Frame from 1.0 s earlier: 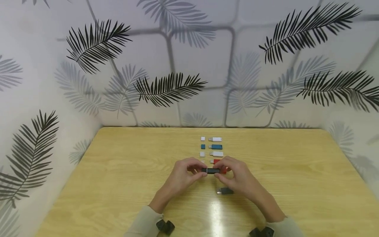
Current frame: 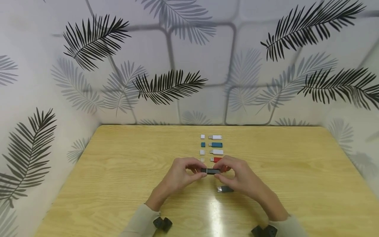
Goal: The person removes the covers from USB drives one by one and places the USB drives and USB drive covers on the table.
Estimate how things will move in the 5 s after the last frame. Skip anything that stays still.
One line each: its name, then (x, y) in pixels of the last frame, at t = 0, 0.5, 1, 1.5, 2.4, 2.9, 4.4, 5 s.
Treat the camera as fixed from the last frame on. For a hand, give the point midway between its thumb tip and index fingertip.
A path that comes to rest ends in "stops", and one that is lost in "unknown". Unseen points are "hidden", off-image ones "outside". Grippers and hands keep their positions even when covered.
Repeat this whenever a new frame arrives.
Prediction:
black USB drive: (213, 171) (213, 171) (212, 171) (225, 164) (225, 171) (223, 173) stops
black USB cap: (204, 170) (203, 170) (202, 170) (191, 161) (198, 170) (201, 173) stops
left hand: (206, 168) (206, 168) (205, 167) (195, 160) (200, 167) (202, 169) stops
right hand: (213, 169) (213, 169) (213, 168) (225, 163) (227, 167) (223, 170) stops

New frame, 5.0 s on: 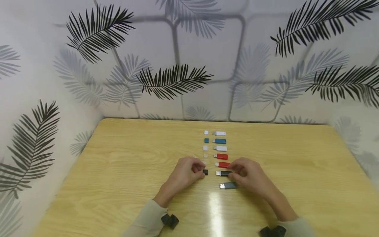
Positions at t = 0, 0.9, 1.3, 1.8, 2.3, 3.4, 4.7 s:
gray USB drive: (229, 186) (228, 185) (229, 185) (229, 177) (227, 175) (224, 179) (235, 172)
clear USB cap: (222, 186) (222, 186) (222, 186) (222, 175) (219, 173) (215, 178) (203, 165)
left hand: (206, 166) (207, 171) (212, 174) (220, 171) (221, 170) (216, 176) (204, 163)
right hand: (227, 168) (227, 179) (228, 182) (229, 175) (228, 172) (225, 176) (236, 170)

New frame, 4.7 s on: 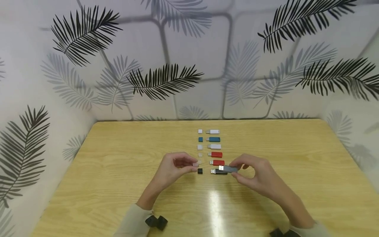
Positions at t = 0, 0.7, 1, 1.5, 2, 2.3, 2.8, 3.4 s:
gray USB drive: (229, 169) (226, 171) (225, 174) (221, 179) stops
clear USB cap: (196, 164) (201, 172) (198, 173) (199, 179) stops
left hand: (198, 162) (202, 168) (200, 170) (200, 175) stops
right hand: (229, 167) (227, 169) (225, 171) (222, 176) stops

